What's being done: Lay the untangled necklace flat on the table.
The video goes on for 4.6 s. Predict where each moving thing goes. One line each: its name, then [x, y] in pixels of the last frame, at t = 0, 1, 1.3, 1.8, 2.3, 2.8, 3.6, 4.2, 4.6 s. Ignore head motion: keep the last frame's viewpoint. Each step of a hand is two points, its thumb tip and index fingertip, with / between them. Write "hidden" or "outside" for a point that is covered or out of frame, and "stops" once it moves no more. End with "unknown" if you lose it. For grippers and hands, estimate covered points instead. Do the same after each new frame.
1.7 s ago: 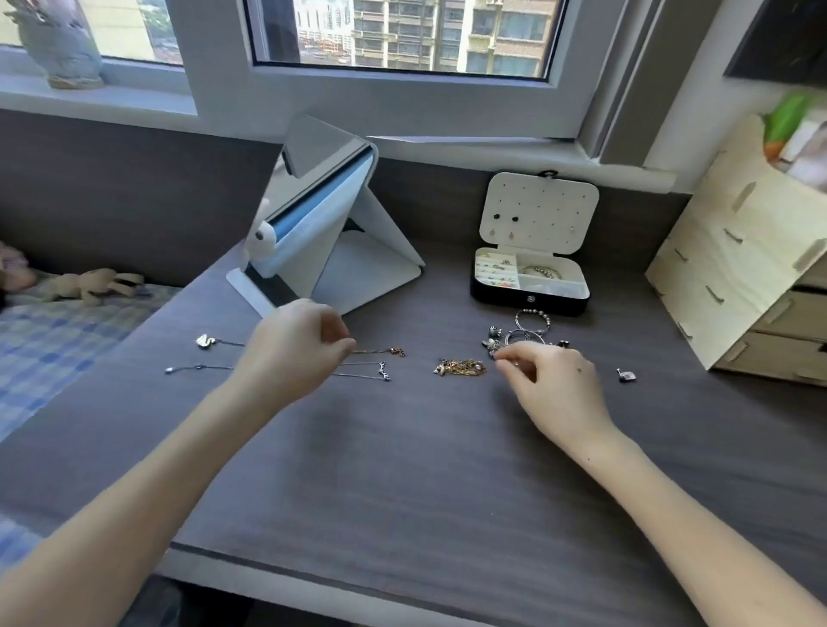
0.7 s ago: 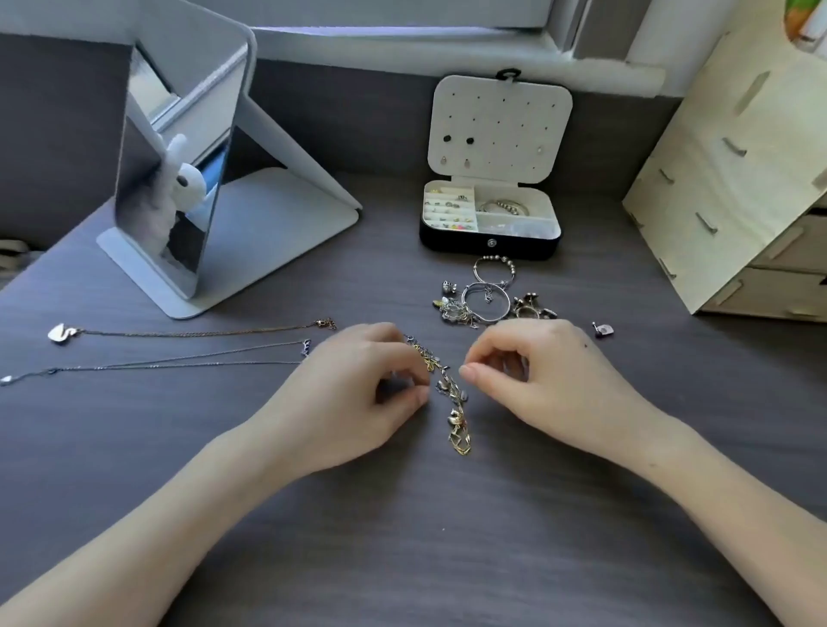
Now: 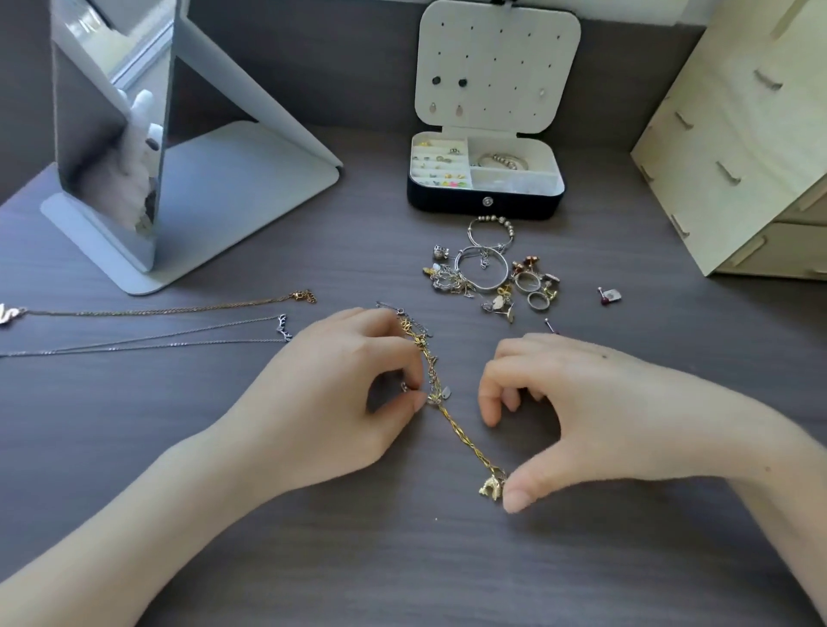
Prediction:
gold link necklace with pendant: [446, 414] [425, 416] [446, 415] [433, 387] [467, 438] [476, 440] [479, 432] [478, 429] [471, 419]
thin silver necklace with ring pendant: [433, 371] [420, 413] [439, 424] [427, 371] [475, 436] [485, 436] [466, 421] [470, 421] [467, 407]
left hand: [425, 392]/[414, 399] [432, 397]/[417, 403] [427, 399]/[415, 398] [413, 388]/[421, 394] [394, 404]/[461, 414] [379, 405]/[464, 429] [373, 418]/[451, 447] [381, 412]/[463, 434] [383, 410]/[445, 425]
right hand: [493, 511]/[484, 419] [427, 445]/[449, 433] [453, 457]/[492, 467] [417, 476]/[431, 472] [496, 419]/[508, 427] [492, 421]/[513, 421] [462, 415]/[475, 413] [464, 410]/[495, 406] [467, 386]/[495, 392]

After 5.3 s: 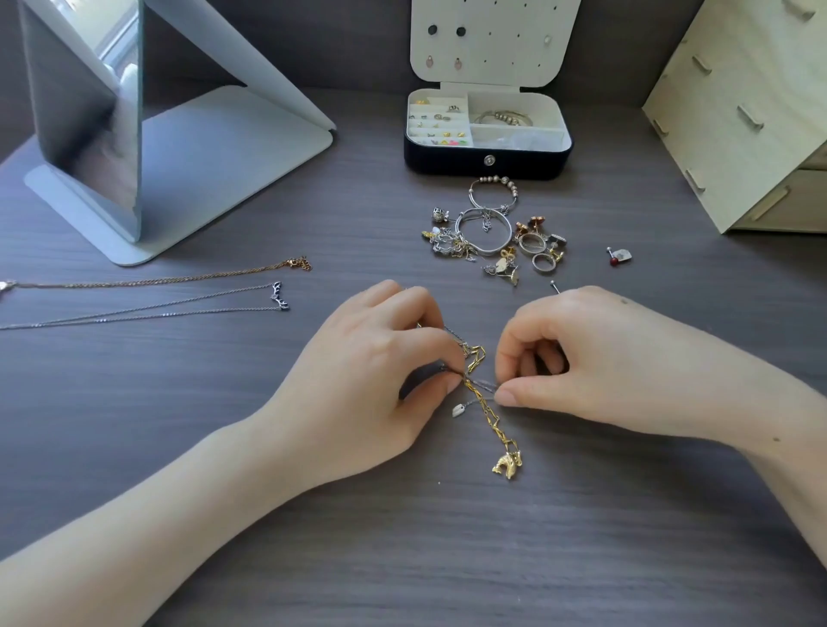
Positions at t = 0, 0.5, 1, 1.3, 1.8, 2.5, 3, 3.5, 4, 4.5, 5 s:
gold link necklace with pendant: [474, 390] [477, 393] [484, 384] [493, 390] [486, 401] [489, 399] [497, 378] [493, 381] [481, 376] stops
thin silver necklace with ring pendant: [481, 384] [487, 385] [497, 371] [482, 359] [497, 380] [484, 385] [487, 360] [487, 365] [486, 370] [483, 376] [482, 378]
left hand: [455, 366]/[453, 368] [451, 350]/[439, 360] [446, 352]/[440, 366] [419, 353]/[484, 362] [418, 368]/[468, 376] [470, 370]/[461, 376] [459, 348]/[453, 358] [490, 389]/[495, 338] [484, 355]/[473, 328] [478, 345]/[473, 316] [481, 345]/[462, 310]
right hand: [483, 397]/[502, 389] [488, 396]/[503, 388] [519, 348]/[489, 361] [498, 378]/[490, 388] [501, 375]/[495, 377] [470, 371]/[475, 371] [493, 342]/[502, 352] [488, 343]/[499, 352] [491, 323]/[493, 334] [496, 322]/[487, 330] [495, 339]/[494, 351]

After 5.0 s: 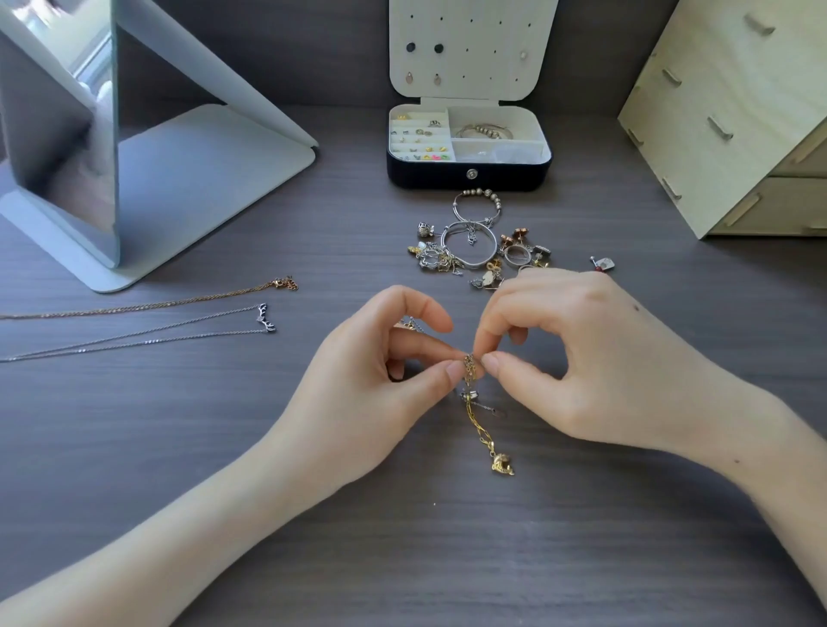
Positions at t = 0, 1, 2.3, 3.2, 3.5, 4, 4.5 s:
gold link necklace with pendant: [469, 394] [474, 423] [477, 411] [479, 422] [479, 419] [491, 417] [489, 421]
thin silver necklace with ring pendant: [473, 396] [467, 405] [468, 402] [470, 409] [474, 402] [477, 388] [486, 415]
left hand: [471, 362]/[451, 328] [466, 383]/[455, 346] [454, 383]/[470, 380] [465, 378]/[462, 395] [463, 378]/[462, 388] [463, 375]/[461, 395] [491, 392]/[493, 383]
right hand: [485, 355]/[484, 366] [476, 381]/[487, 392] [490, 383]/[498, 393] [488, 394]/[472, 403] [490, 391]/[486, 410] [511, 423]/[514, 409] [493, 396]/[497, 398]

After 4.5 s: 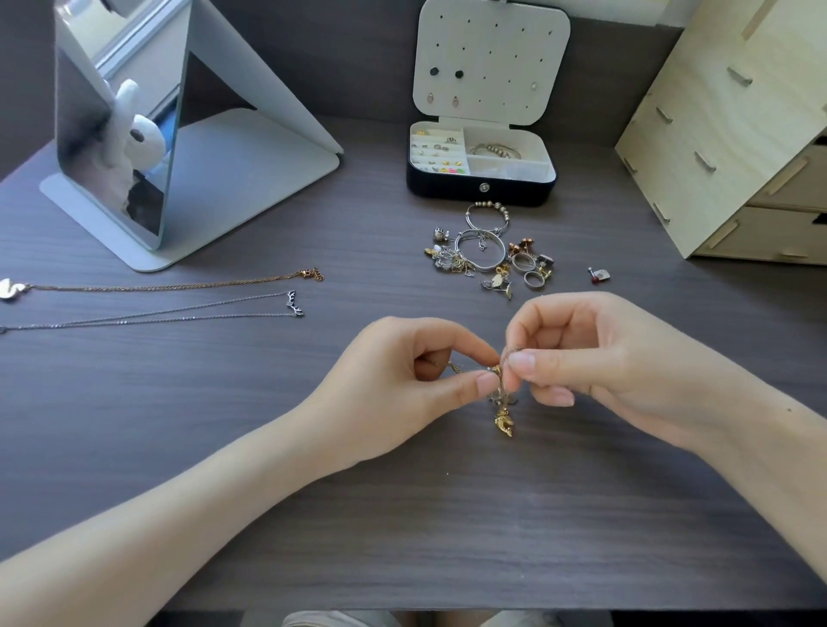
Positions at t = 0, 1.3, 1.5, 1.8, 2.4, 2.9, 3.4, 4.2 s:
gold link necklace with pendant: [501, 398] [491, 386] [487, 385] [484, 388] [493, 410] [471, 386] [489, 393] [470, 409]
thin silver necklace with ring pendant: [499, 393] [485, 361] [483, 364] [489, 355] [488, 393] [482, 366] [490, 360] [499, 444]
left hand: [503, 374]/[504, 367] [466, 384]/[456, 391] [462, 386]/[454, 390] [460, 383]/[451, 388] [495, 376]/[485, 384] [454, 376]/[441, 381] [462, 376]/[450, 389] [439, 414]/[462, 410]
right hand: [507, 374]/[511, 375] [510, 350]/[518, 362] [506, 350]/[515, 363] [507, 348]/[519, 363] [488, 348]/[496, 361] [507, 368]/[504, 384] [508, 363]/[519, 368] [542, 489]/[518, 477]

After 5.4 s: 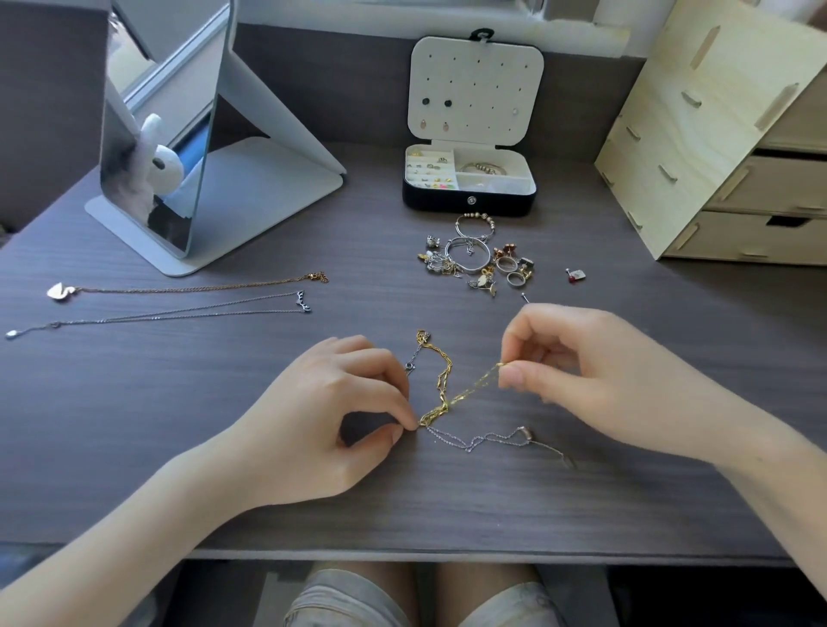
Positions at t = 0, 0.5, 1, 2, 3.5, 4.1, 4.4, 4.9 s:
gold link necklace with pendant: [442, 406] [452, 416] [468, 407] [491, 391] [496, 386] [504, 383] [523, 388] [508, 388]
thin silver necklace with ring pendant: [470, 447] [471, 448] [496, 429] stops
left hand: [402, 424]/[418, 437] [420, 401]/[426, 409] [458, 394]/[448, 403] [518, 364]/[510, 368] [513, 340]/[499, 342] [531, 344]/[510, 346] [520, 375]/[509, 365] [445, 396]/[426, 387]
right hand: [495, 368]/[507, 372] [510, 372]/[513, 374] [504, 373]/[503, 373] [501, 393]/[511, 404] [490, 370]/[512, 383] [513, 346]/[535, 371] [535, 345]/[546, 367] [540, 350]/[552, 370]

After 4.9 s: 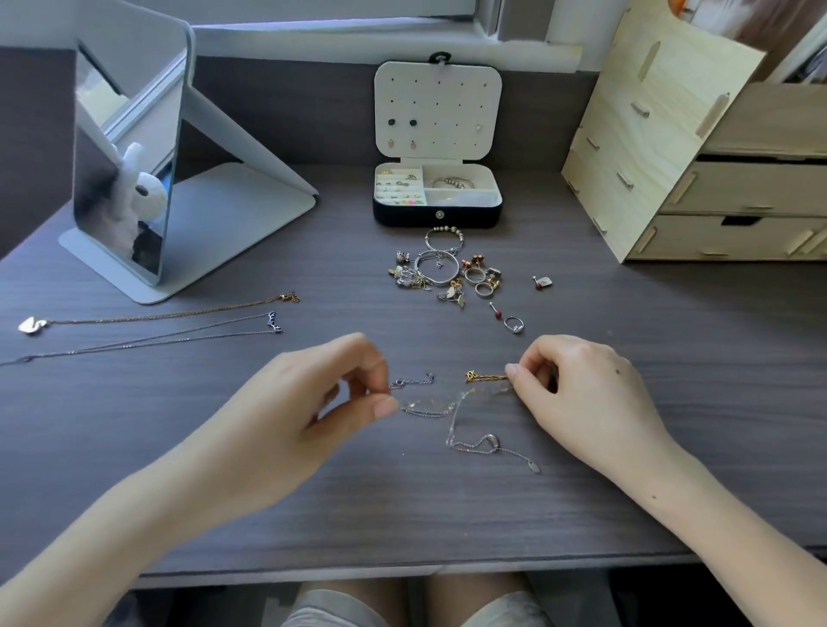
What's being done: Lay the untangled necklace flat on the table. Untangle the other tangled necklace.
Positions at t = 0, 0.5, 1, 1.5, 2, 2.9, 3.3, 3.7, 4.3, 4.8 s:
gold link necklace with pendant: [459, 398] [434, 415] [387, 394] [405, 97] [185, 339] [119, 385] stops
thin silver necklace with ring pendant: [454, 440] [454, 440] [454, 440] [454, 440] [454, 440] [454, 440] [454, 440] [475, 435] [424, 323] [123, 413]
left hand: [399, 409]/[385, 401] [356, 432]/[341, 428] [447, 230]/[423, 243] outside [20, 295]/[34, 309] [144, 309]/[148, 315] [403, 347]/[406, 347] [449, 369]/[484, 366] [426, 326]/[439, 365] [70, 403]/[41, 439]
right hand: [506, 358]/[518, 376] [495, 360]/[510, 379] [475, 347]/[457, 355] [389, 287]/[376, 319] [332, 321]/[317, 337] [417, 356]/[419, 369] [468, 452]/[487, 427] [478, 431]/[488, 421] [470, 236]/[485, 237] [286, 368]/[271, 373]

